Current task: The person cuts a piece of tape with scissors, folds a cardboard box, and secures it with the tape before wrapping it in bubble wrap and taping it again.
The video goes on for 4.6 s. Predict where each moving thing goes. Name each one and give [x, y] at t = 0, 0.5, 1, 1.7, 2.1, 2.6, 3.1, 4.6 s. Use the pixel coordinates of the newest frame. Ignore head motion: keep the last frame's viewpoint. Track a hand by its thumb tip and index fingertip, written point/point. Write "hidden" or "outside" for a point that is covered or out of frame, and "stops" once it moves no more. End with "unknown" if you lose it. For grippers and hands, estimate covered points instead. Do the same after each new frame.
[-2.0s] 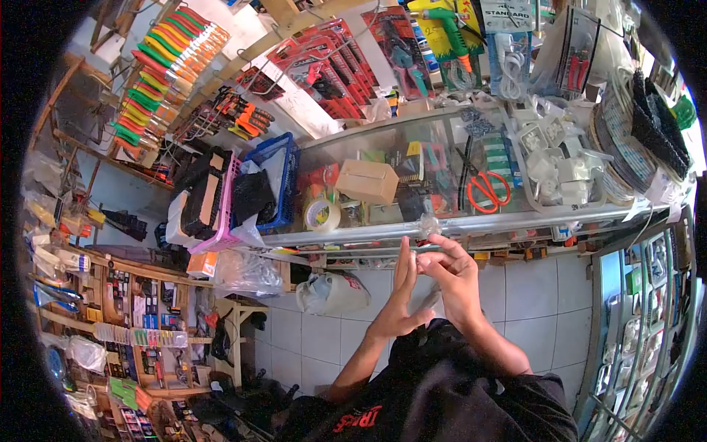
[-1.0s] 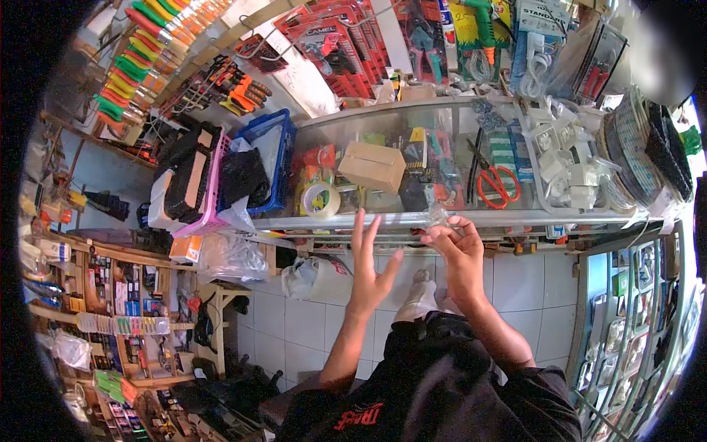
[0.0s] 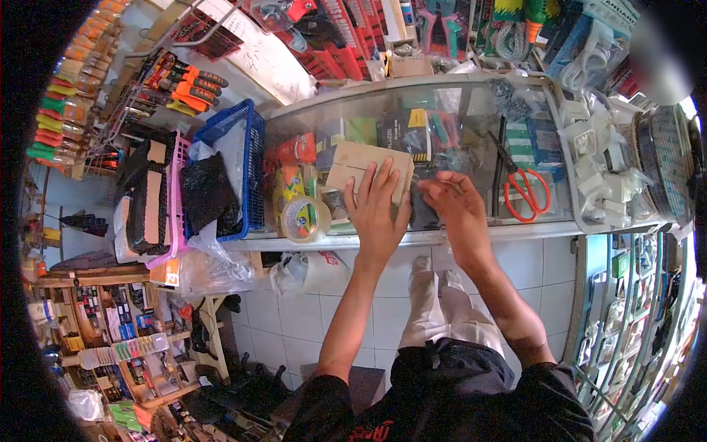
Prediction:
piece of clear tape: [426, 182] [410, 182] [410, 184] hidden hidden hidden hidden hidden
right hand: [435, 189]/[438, 176] [436, 182]/[432, 172] [435, 183]/[428, 175] [425, 180]/[423, 181] [411, 180]/[408, 190] [409, 181]/[408, 189] [406, 181]/[411, 187] [393, 212]/[407, 181]

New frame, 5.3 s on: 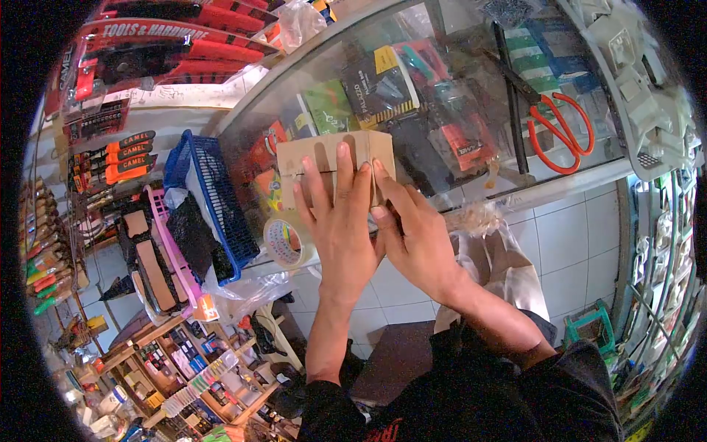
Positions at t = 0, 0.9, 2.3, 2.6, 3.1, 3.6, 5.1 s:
small brown cardboard box: [334, 169] [331, 170] [337, 168] [337, 168] [338, 169] [331, 188] [332, 194]
left hand: [382, 205]/[362, 163] [379, 205]/[363, 166] [392, 209]/[361, 163] [382, 205]/[362, 165] [371, 207]/[357, 167] [366, 221]/[325, 170] [373, 230]/[331, 188]
right hand: [374, 214]/[377, 164] [374, 211]/[380, 168] [375, 234]/[382, 171] [371, 235]/[380, 172] [371, 237]/[381, 173] [377, 235]/[382, 177] [403, 315]/[398, 249]

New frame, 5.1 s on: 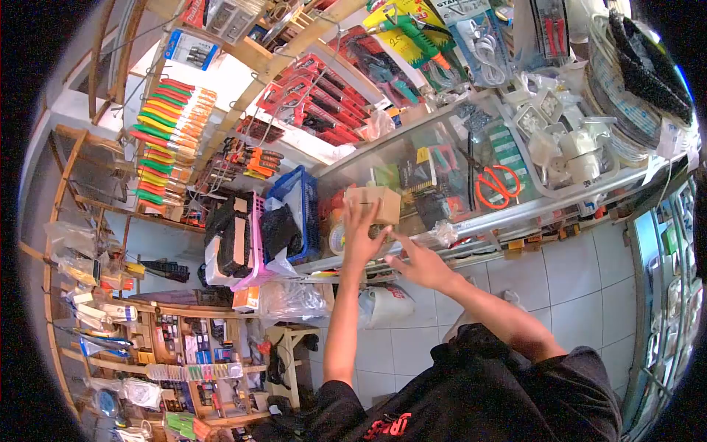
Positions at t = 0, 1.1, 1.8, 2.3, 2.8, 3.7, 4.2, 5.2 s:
small brown cardboard box: [373, 204] [370, 198] [327, 223] [300, 229] [297, 230] [338, 250] [335, 259] [326, 312]
left hand: [388, 227]/[373, 199] [291, 272]/[279, 263] [306, 240]/[310, 220] [289, 239]/[285, 213] [290, 248]/[275, 223] [324, 292]/[300, 274] [310, 290]/[301, 279] [311, 288]/[312, 283]
right hand: [389, 261]/[396, 234] [393, 287]/[389, 270] [342, 242]/[319, 204] [291, 246]/[297, 197] [316, 223]/[318, 218] [364, 227]/[350, 224] [370, 235]/[341, 234] [329, 285]/[334, 284]

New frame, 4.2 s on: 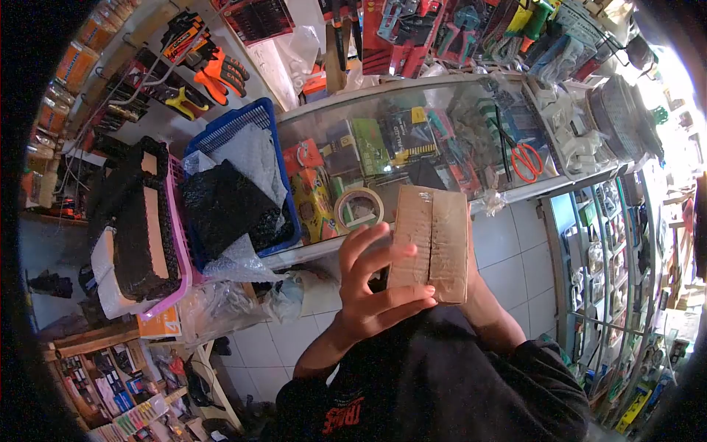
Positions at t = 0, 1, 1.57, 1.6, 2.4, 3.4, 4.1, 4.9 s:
small brown cardboard box: [431, 244] [419, 333] [438, 241] [444, 222] [450, 176] [456, 161] stops
clear bubble wrap sheet: [239, 263] [239, 263] [239, 263] [239, 263] [239, 263] [265, 236] [238, 251] [254, 358]
black bubble wrap sheet: [229, 209] [229, 209] [229, 209] [229, 209] [212, 208] [225, 175] [208, 200] [228, 188]
left hand: [432, 305]/[430, 292] [413, 302]/[408, 293] [275, 257]/[253, 236] [260, 249]/[238, 228] [217, 190]/[215, 183] [235, 224]/[202, 217] [227, 265]/[200, 249] [236, 427]/[215, 416]
right hand: [469, 204]/[411, 204] [452, 287]/[404, 283] [466, 216]/[432, 215] [473, 199]/[440, 198] [423, 144]/[439, 102] [257, 151]/[274, 145] [205, 198]/[201, 195] [230, 213]/[240, 196]

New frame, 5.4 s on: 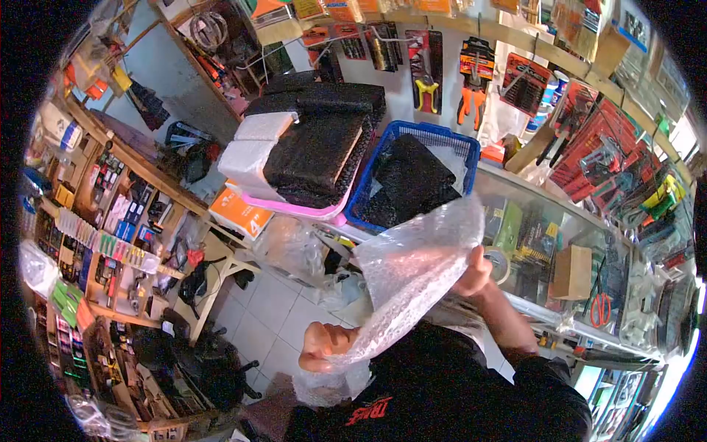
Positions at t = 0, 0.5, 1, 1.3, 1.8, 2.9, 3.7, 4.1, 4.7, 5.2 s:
roll of clear tape: [496, 265] [496, 265] [496, 265] [496, 265] [496, 265] [496, 265] [486, 258] [479, 248] [478, 241] [477, 241]
clear bubble wrap sheet: [409, 276] [476, 265] [535, 276] [518, 269] [494, 278] [519, 263] [529, 258] [521, 250] [524, 255] [537, 255]
left hand: [316, 377]/[318, 348] [381, 321]/[396, 293] [422, 326]/[441, 307] [426, 315]/[437, 301] [454, 337]/[476, 326] [487, 339]/[512, 327] [477, 282]/[498, 267] [472, 271]/[488, 255] [473, 264]/[488, 247] [494, 295]/[504, 268]
right hand: [479, 252]/[416, 250] [540, 248]/[539, 226] [616, 270]/[614, 255] [603, 239]/[596, 224] [537, 217]/[517, 208] [549, 239]/[562, 228] [521, 261]/[538, 246] [524, 216]/[540, 204] [524, 235]/[541, 223] [561, 259]/[583, 244]

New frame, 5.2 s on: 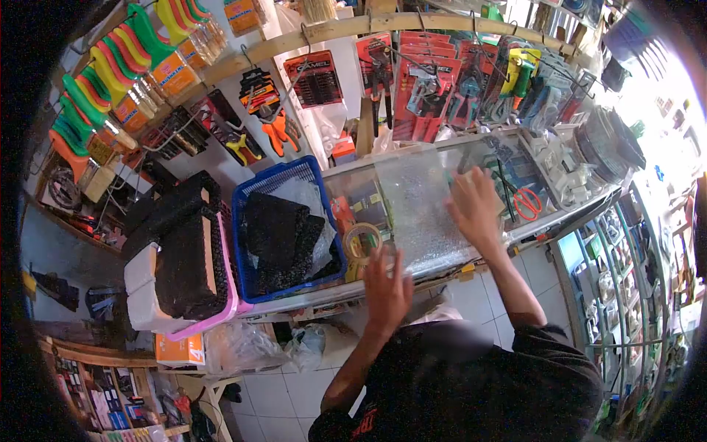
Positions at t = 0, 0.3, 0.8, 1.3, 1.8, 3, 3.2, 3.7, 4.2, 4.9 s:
small brown cardboard box: [486, 194] [478, 195] [480, 197] [480, 187] [438, 203] [432, 215] [434, 222] [441, 220] [443, 219] [436, 224]
clear bubble wrap sheet: [423, 215] [424, 207] [426, 205] [421, 210] [425, 231] [425, 215] [431, 211] [422, 202] stops
left hand: [410, 276]/[400, 250] [444, 276]/[443, 245] [439, 272]/[443, 246] [433, 278]/[440, 258] [438, 290]/[444, 270] [450, 302]/[453, 284] [452, 289]/[455, 275] [431, 209]/[423, 207] [433, 221]/[419, 210] [424, 219]/[406, 212]
right hand: [449, 202]/[460, 174] [476, 220]/[487, 196] [473, 223]/[486, 199] [488, 210]/[493, 184] [464, 222]/[447, 196] [458, 232]/[439, 211] [462, 237]/[441, 217] [469, 226]/[449, 194] [454, 210]/[449, 198] [452, 210]/[452, 205]

